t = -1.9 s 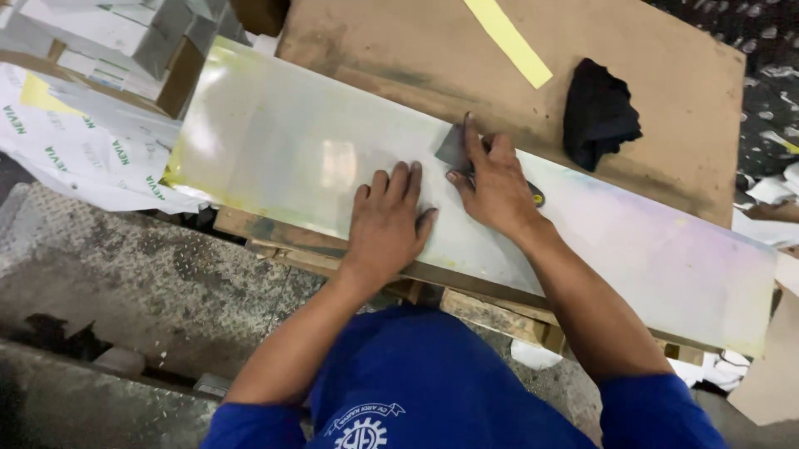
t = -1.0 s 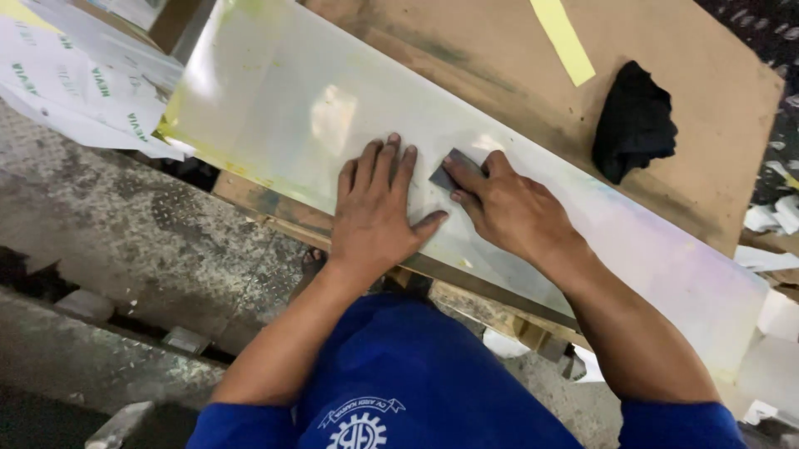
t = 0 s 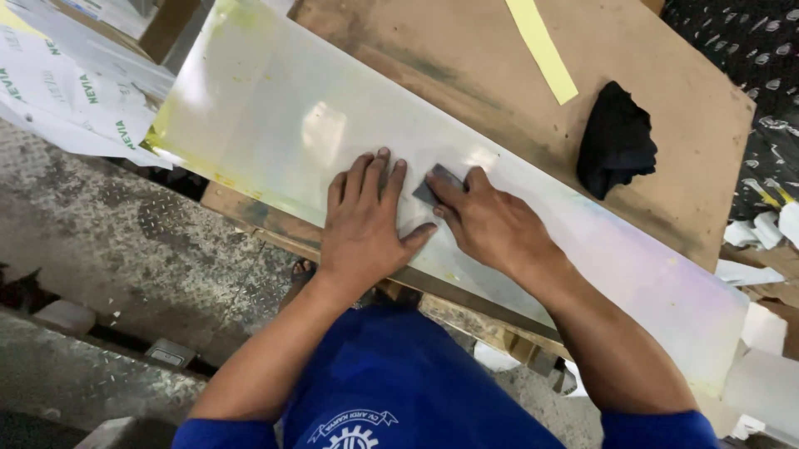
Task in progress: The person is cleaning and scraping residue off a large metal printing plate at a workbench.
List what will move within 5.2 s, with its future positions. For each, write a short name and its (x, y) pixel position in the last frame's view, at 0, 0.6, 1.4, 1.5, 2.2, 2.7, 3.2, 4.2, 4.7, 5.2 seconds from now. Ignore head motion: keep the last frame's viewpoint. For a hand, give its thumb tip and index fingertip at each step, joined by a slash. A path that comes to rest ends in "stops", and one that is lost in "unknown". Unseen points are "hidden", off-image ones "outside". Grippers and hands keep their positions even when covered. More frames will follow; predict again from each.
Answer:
metal scraper with dark handle: (449, 193) (473, 222) (450, 193) (445, 204) (374, 155) (368, 147) (360, 144) (323, 122) (279, 97) (286, 92)
left hand: (434, 228)/(400, 160) (436, 230)/(434, 175) (395, 223)/(366, 179) (382, 225)/(358, 190) (354, 229)/(346, 200) (354, 236)/(345, 197) (354, 241)/(343, 198) (353, 245)/(344, 202) stops
right hand: (445, 215)/(436, 183) (464, 237)/(452, 203) (441, 213)/(440, 182) (434, 221)/(430, 188) (363, 169)/(361, 139) (355, 161)/(357, 130) (356, 162)/(361, 132) (312, 142)/(324, 109) (263, 109)/(269, 75) (266, 101)/(268, 68)

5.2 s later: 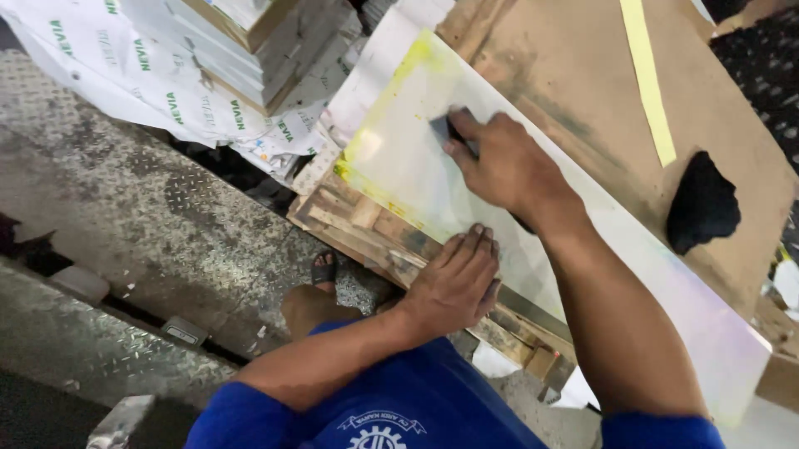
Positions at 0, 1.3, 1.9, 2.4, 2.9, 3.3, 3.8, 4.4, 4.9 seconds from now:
metal scraper with dark handle: (459, 138) (538, 283) (543, 290) (522, 273) (509, 261) (497, 262) (570, 306) (568, 296) (566, 295)
left hand: (489, 281)/(486, 243) (464, 197)/(467, 179) (465, 198)/(467, 181) (466, 197)/(467, 178) (442, 191)/(455, 170) (449, 193)/(464, 171) (453, 187)/(461, 173) (455, 187)/(463, 172) (450, 190)/(457, 174)
right hand: (442, 145)/(442, 112) (547, 309)/(520, 269) (544, 309)/(514, 269) (535, 294)/(507, 259) (521, 290)/(487, 253) (508, 285)/(483, 249) (575, 335)/(549, 297) (574, 323)/(552, 289) (564, 316)/(536, 281)

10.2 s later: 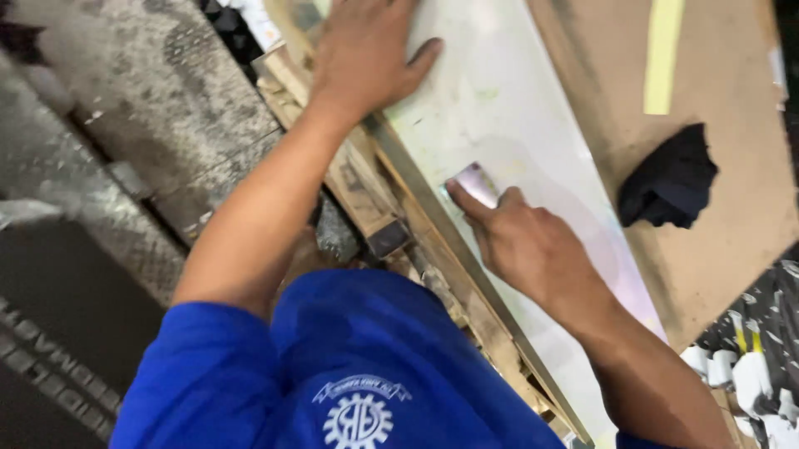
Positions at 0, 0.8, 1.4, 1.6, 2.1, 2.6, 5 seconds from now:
metal scraper with dark handle: (479, 193) (472, 183) (465, 164) (456, 155) (463, 159) (451, 149) (531, 266)
left hand: (446, 53)/(425, 7) (446, 55)/(426, 8) (446, 48)/(427, 4) (435, 56)/outside (421, 36)/outside (381, 23)/outside unknown
right hand: (490, 227)/(457, 185) (480, 220)/(452, 179) (460, 189)/(439, 151) (455, 196)/(433, 161) (453, 189)/(428, 157) (446, 173)/(418, 139) (549, 320)/(513, 264)

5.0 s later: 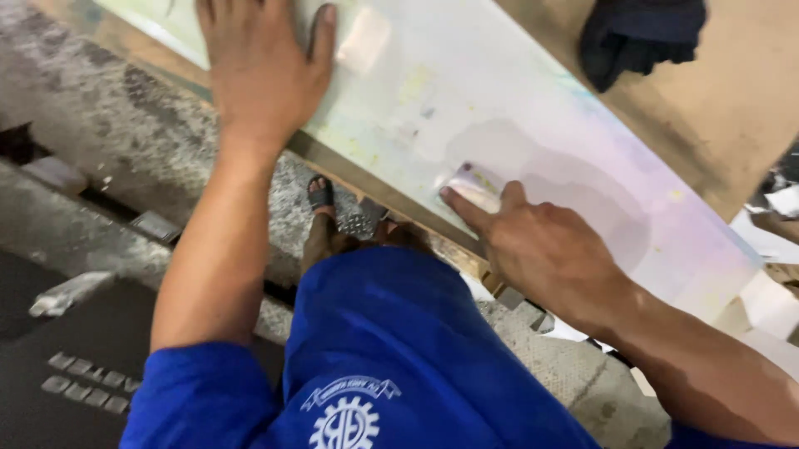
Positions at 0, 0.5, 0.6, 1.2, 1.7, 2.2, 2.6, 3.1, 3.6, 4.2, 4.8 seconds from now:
metal scraper with dark handle: (477, 193) (475, 193) (485, 202) (478, 200) (465, 188) (466, 191) (436, 171) (431, 166) (411, 157) (519, 188) (602, 276)
right hand: (512, 249)/(459, 196) (507, 244)/(452, 192) (510, 245)/(452, 195) (478, 239)/(448, 195) (477, 229)/(431, 178) (482, 232)/(433, 182) (460, 222)/(411, 171) (451, 214)/(403, 164) (431, 202)/(382, 153) (510, 219)/(478, 187) (597, 308)/(573, 265)

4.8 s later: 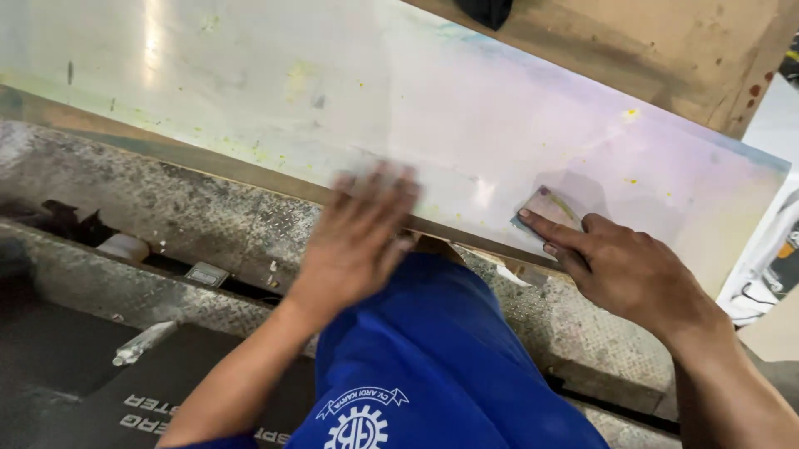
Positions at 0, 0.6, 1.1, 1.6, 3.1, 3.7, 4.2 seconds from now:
metal scraper with dark handle: (553, 218) (526, 232) (691, 243) (712, 241) (640, 129) (654, 120) (636, 119)
left hand: (413, 244)/(417, 187) (405, 170)/(399, 136) (412, 150)/(403, 113) (603, 214)/(591, 148) (579, 200)/(551, 138) (588, 204)/(561, 140) (582, 201)/(554, 139)
right hand: (554, 254)/(523, 214) (518, 262)/(480, 216) (667, 262)/(653, 227) (703, 268)/(689, 225) (635, 147)/(624, 107) (637, 151)/(632, 111) (627, 150)/(622, 108)

